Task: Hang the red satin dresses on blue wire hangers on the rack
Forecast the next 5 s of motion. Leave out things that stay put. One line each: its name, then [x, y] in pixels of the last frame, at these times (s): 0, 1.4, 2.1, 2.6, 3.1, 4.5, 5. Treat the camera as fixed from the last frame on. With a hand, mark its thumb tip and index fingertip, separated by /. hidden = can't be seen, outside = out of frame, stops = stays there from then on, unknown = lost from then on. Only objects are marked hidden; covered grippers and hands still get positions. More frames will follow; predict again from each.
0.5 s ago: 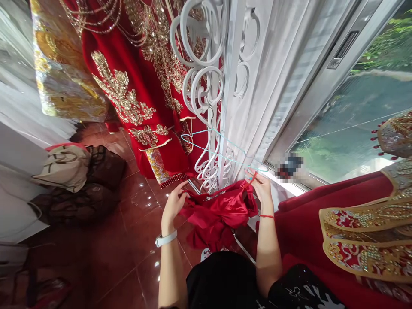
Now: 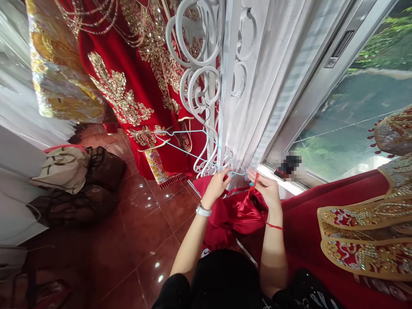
red satin dress: [233, 213] [218, 215] [215, 213] [207, 206] [212, 204] stops
blue wire hanger: [203, 150] [196, 149] [206, 148] [214, 149] [213, 149] [211, 151] [215, 150]
left hand: [229, 177]/[233, 171] [207, 232]/[196, 224] [170, 206]/[173, 205] [170, 164]/[171, 163] [179, 161]/[186, 154] [162, 187]/[158, 183] [182, 170]/[185, 157]
right hand: [250, 182]/[248, 173] [228, 167]/[227, 170] [240, 162]/[241, 160] [247, 147]/[250, 148] [238, 146]/[238, 145] [186, 171]/[184, 173] [189, 175]/[185, 175]

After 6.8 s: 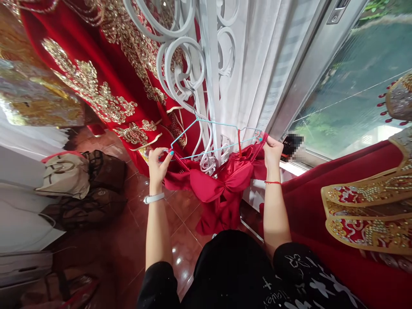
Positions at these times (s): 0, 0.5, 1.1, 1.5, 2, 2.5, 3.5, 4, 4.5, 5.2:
red satin dress: [221, 189] [220, 187] [219, 187] [217, 184] [215, 187] [215, 187] [216, 186] [218, 183] [217, 183] [208, 187]
left hand: [171, 153]/[169, 153] [169, 155]/[167, 154] [173, 157]/[170, 156] [176, 183]/[167, 171] [171, 161]/[170, 160] [180, 156]/[174, 145] [236, 148]/[236, 142] [234, 153]/[233, 148] [230, 150]/[235, 145] [165, 152]/[160, 142]
right hand: [260, 138]/[258, 136] [237, 135]/[238, 136] [186, 159]/[176, 152] [173, 164]/[171, 160] [175, 164]/[174, 163] [219, 155]/[211, 152] [254, 157]/[253, 148] [265, 149]/[260, 149] [244, 135]/[241, 127] [239, 141]/[233, 132]

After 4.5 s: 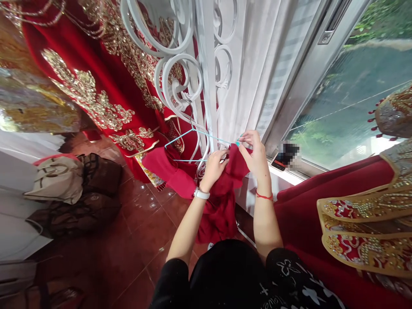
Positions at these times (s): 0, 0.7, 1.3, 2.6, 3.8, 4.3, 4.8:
red satin dress: [214, 193] [204, 196] [204, 199] [207, 204] [213, 218] [222, 215] [233, 211]
blue wire hanger: [198, 148] [201, 145] [200, 146] [206, 141] [206, 141] [207, 155] hidden
left hand: [227, 159]/[232, 154] [161, 160]/[157, 149] [160, 159]/[156, 154] [155, 181]/[158, 176] [190, 189]/[188, 183] [219, 173]/[224, 166] unknown
right hand: [240, 146]/[237, 138] [236, 151]/[230, 141] [239, 146]/[233, 142] [249, 161]/[245, 163] [248, 192]/[246, 193] unknown

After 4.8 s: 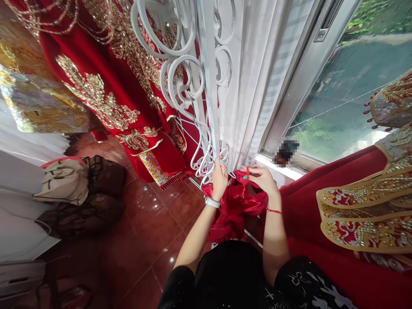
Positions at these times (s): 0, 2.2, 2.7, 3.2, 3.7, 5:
red satin dress: [235, 204] [212, 201] [206, 202] [209, 201] [207, 203] [210, 199]
right hand: [243, 175]/[240, 171] [226, 145]/[221, 135] [174, 173]/[173, 169] [177, 170]/[180, 170] [178, 170]/[181, 174] [193, 170]/[187, 165]

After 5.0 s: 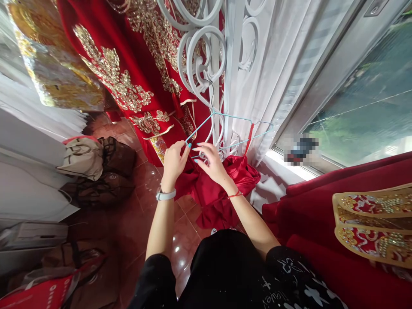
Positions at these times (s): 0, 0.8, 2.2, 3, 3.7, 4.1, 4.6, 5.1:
red satin dress: [218, 189] [225, 183] [225, 182] [220, 180] [223, 180] [223, 177] [224, 175] [219, 181]
blue wire hanger: [219, 133] [218, 136] [215, 133] [213, 133] stops
left hand: [189, 148]/[189, 149] [186, 144]/[182, 150] [180, 152]/[172, 141] [187, 149]/[183, 147] [219, 148]/[223, 134] [251, 137]/[253, 137] [246, 139]/[245, 143] [188, 143]/[173, 131]
right hand: [202, 159]/[197, 153] [275, 154]/[274, 152] [187, 154]/[182, 147] [189, 155]/[185, 154] [259, 155]/[253, 145] [266, 154]/[261, 151] [254, 136]/[242, 133] [237, 136]/[240, 125]

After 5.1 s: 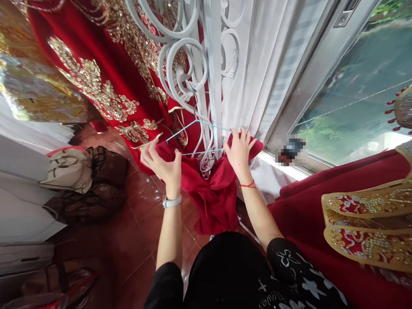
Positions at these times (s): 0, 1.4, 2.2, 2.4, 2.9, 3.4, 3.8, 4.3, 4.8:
red satin dress: [211, 189] [209, 189] [209, 184] [207, 183] [207, 189] [212, 201] [222, 204] [235, 207] [219, 205]
blue wire hanger: [200, 139] [198, 141] [199, 142] [198, 142] [202, 142] [200, 140] [206, 146] [203, 143] [198, 141]
left hand: [176, 151]/[161, 140] [166, 152]/[155, 139] [149, 147]/[146, 140] [138, 151]/[140, 144] [140, 159]/[145, 151] [161, 181]/[160, 171] [188, 184]/[196, 167] [223, 175]/[234, 158] [202, 183]/[203, 177]
right hand: [227, 141]/[229, 131] [240, 136]/[235, 135] [250, 137]/[243, 136] [251, 138]/[246, 139] [257, 150]/[258, 152] [259, 161]/[267, 145] [250, 165]/[272, 141] [247, 171]/[273, 144] [232, 155]/[248, 131]

